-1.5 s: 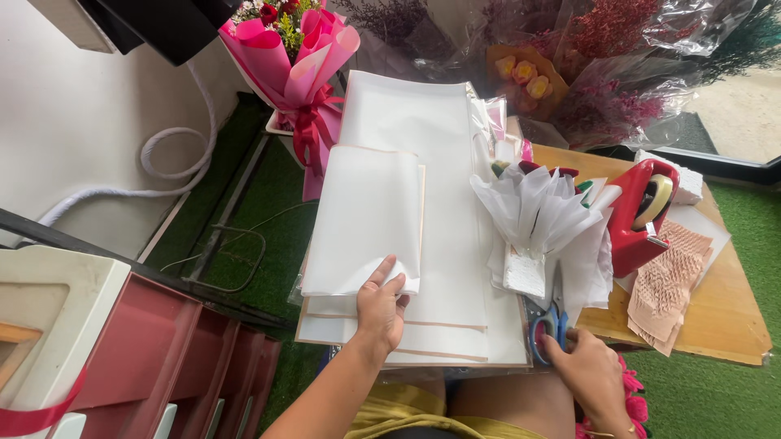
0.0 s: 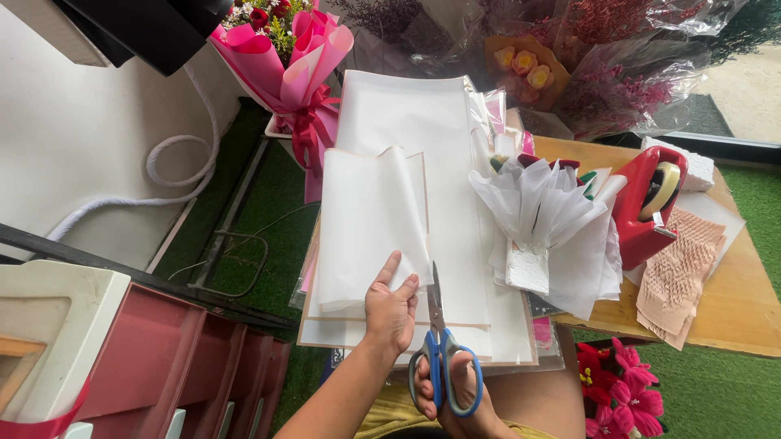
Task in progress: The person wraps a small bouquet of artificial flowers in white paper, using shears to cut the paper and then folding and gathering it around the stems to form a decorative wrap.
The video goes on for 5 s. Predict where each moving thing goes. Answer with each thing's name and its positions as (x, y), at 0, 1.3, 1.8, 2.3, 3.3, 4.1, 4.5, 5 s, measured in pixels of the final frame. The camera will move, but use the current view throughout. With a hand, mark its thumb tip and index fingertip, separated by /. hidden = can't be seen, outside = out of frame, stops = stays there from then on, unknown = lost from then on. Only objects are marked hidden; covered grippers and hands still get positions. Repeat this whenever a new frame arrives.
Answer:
blue-handled scissors: (439, 338) (432, 326) (437, 324) (432, 317) (440, 303) (437, 292) (436, 287) (438, 275)
white wrapping sheet with rose-gold border: (372, 232) (367, 245) (371, 252) (368, 259) (374, 274) (368, 287) (366, 295) (363, 304)
left hand: (418, 278)/(397, 251) (414, 302)/(392, 273) (414, 312)/(395, 283) (389, 306)/(399, 289) (386, 337)/(399, 318) (384, 358)/(395, 338) (379, 364)/(392, 344) (379, 377)/(391, 355)
right hand: (468, 357)/(420, 375) (459, 333)/(413, 359) (458, 326)/(415, 354) (455, 324)/(412, 353) (456, 306)/(409, 328) (452, 294)/(415, 327) (454, 288)/(423, 324) (458, 274)/(425, 307)

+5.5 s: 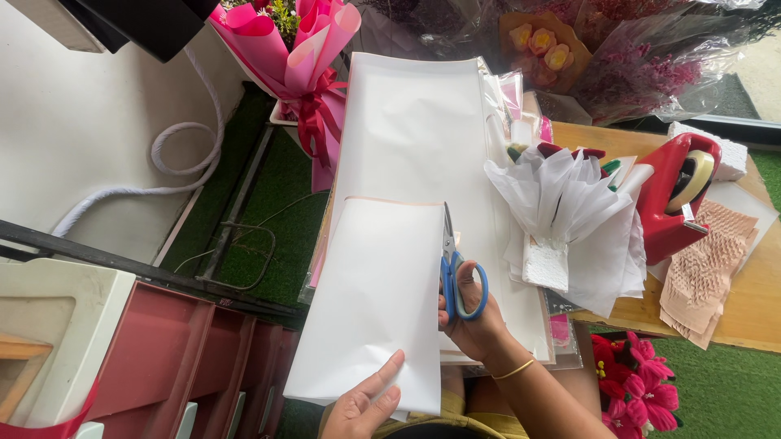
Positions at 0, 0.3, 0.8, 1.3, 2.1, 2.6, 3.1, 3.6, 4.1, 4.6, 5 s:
blue-handled scissors: (451, 261) (475, 254) (523, 314) (494, 275) (489, 269) (472, 286) (470, 284) (469, 319) stops
white wrapping sheet with rose-gold border: (370, 302) (376, 294) (371, 178) (423, 239) (409, 249) (385, 255) (363, 242) (390, 264) (392, 264) (398, 271) (399, 278)
left hand: (396, 389)/(402, 353) (399, 382)/(401, 348) (361, 253)/(400, 231) (379, 308)/(379, 299) (368, 353)/(378, 345) (399, 328)/(376, 292) (343, 320)/(349, 281) (323, 314)/(355, 296) (328, 309)/(349, 291) (339, 311)/(344, 300) (333, 303)/(341, 289)
right hand: (471, 259)/(441, 289) (498, 250)/(459, 276) (535, 340)/(489, 342) (456, 290)/(476, 311) (450, 292)/(473, 293) (450, 301)/(460, 317) (462, 308)/(485, 293) (421, 257)/(425, 205) (436, 235)/(428, 230) (448, 246)/(427, 250) (427, 253)/(418, 225)

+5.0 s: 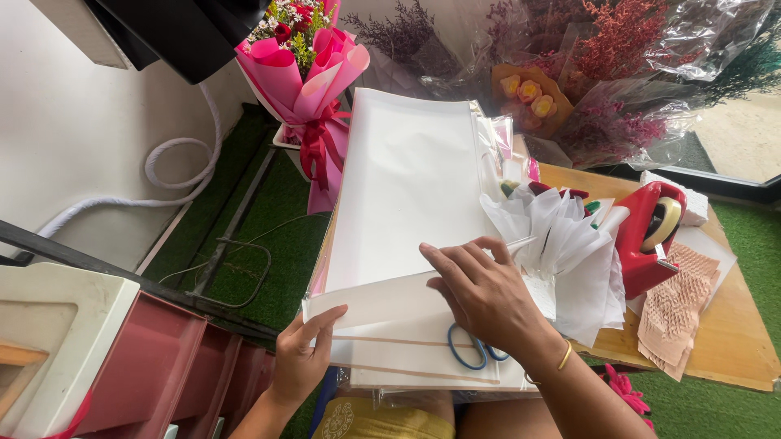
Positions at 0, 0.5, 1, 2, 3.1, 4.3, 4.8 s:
white wrapping sheet with rose-gold border: (400, 300) (410, 289) (375, 259) (395, 279) (413, 305) (413, 331) (411, 366)
left hand: (330, 323)/(341, 309) (343, 321)/(352, 305) (354, 312)/(347, 291) (391, 364)/(377, 322) (379, 380)/(378, 341) (358, 391)/(373, 383) (358, 387)/(362, 375)
right hand: (431, 277)/(424, 249) (447, 251)/(426, 244) (446, 326)/(445, 314) (432, 286)/(442, 278) (488, 251)/(505, 237) (424, 355)/(411, 346) (429, 435)/(388, 345)

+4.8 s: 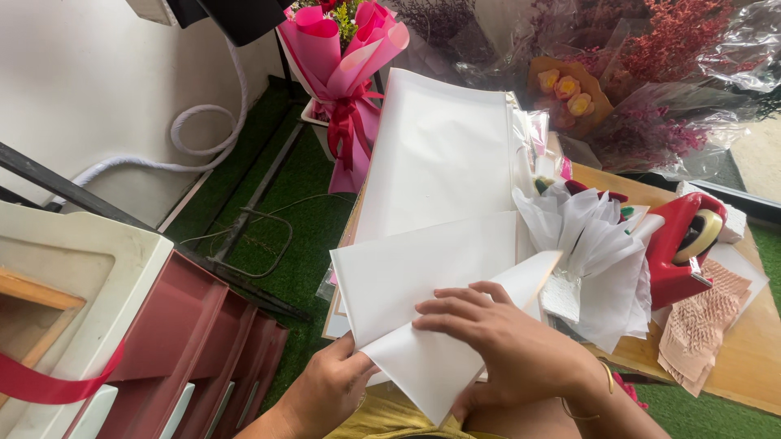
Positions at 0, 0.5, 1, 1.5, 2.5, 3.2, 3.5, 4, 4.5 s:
white wrapping sheet with rose-gold border: (433, 351) (445, 356) (438, 308) (419, 325) (399, 286) (397, 291) (396, 289) (398, 286) (401, 282)
small white wrapping paper piece: (421, 259) (419, 295) (435, 175) (479, 139) (427, 167) stops
left hand: (376, 366)/(381, 355) (347, 373)/(392, 369) (370, 374)/(386, 357) (374, 391)/(380, 363) (374, 351)/(371, 315) (378, 357)/(381, 331) (378, 356)/(384, 334) (394, 362)/(385, 334) (397, 362)/(388, 329)
right hand: (449, 420)/(415, 328) (443, 303)/(424, 248) (500, 154)/(479, 158) (541, 142)/(542, 152) (457, 328)/(452, 325) (439, 309)/(436, 319) (440, 309)/(437, 316) (443, 309)/(442, 319) (445, 309)/(447, 319)

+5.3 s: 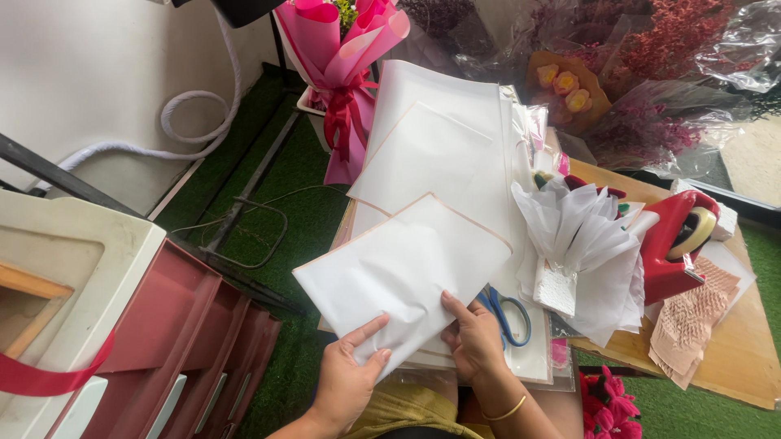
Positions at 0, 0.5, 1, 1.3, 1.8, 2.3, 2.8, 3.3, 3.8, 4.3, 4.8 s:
blue-handled scissors: (497, 305) (497, 305) (497, 305) (497, 305) (497, 305) (509, 309) (514, 376) (510, 355) (497, 352) (503, 348) (506, 347)
white wrapping sheet with rose-gold border: (400, 276) (391, 266) (398, 259) (402, 271) (370, 255) (398, 223) (401, 215) (403, 220) (406, 226) (402, 231) (401, 239)
left hand: (389, 349)/(387, 317) (365, 355)/(367, 324) (404, 336)/(394, 307) (385, 353)/(381, 318) (375, 329)/(369, 301) (427, 274)/(413, 256) (439, 256)/(422, 240) (443, 270)/(426, 250) (451, 278)/(429, 253) (445, 286)/(412, 259) (442, 299)/(407, 268)
right hand: (445, 295)/(447, 290) (503, 249)/(495, 249) (400, 329)/(404, 335) (444, 295)/(452, 306) (550, 219)/(548, 223) (483, 331)/(506, 339) (520, 394)/(453, 410) (504, 369)/(440, 383) (492, 368)/(440, 378) (494, 365)/(439, 379) (490, 359)/(436, 377)

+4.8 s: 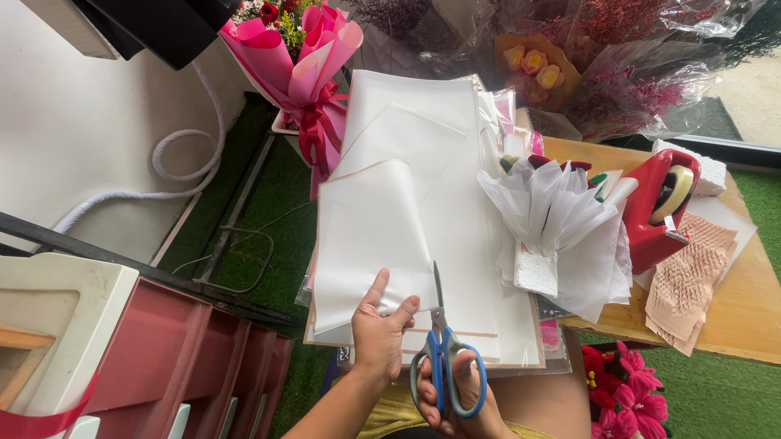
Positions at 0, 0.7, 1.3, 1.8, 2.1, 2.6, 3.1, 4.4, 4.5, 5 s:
blue-handled scissors: (442, 337) (447, 333) (452, 327) (456, 311) (452, 299) (450, 279) (448, 266) (708, 316) (701, 311) (679, 303)
white wrapping sheet with rose-gold border: (372, 244) (376, 256) (384, 260) (385, 276) (380, 284) (380, 296) (377, 305) (410, 286) stops
left hand: (418, 297)/(384, 270) (423, 315)/(386, 284) (414, 324)/(381, 294) (418, 347)/(384, 312) (414, 357)/(380, 321) (412, 372)/(379, 331) (406, 381)/(374, 341) (414, 356)/(402, 318) (425, 372)/(400, 316) outside/(459, 422)
right hand: (472, 350)/(424, 374) (473, 340)/(425, 363) (479, 340)/(428, 362) (481, 320)/(434, 341) (475, 305)/(421, 316) (471, 279)/(408, 276) (469, 264)/(412, 269) (690, 315)/(693, 358) (682, 310)/(696, 354) (669, 319)/(700, 337)

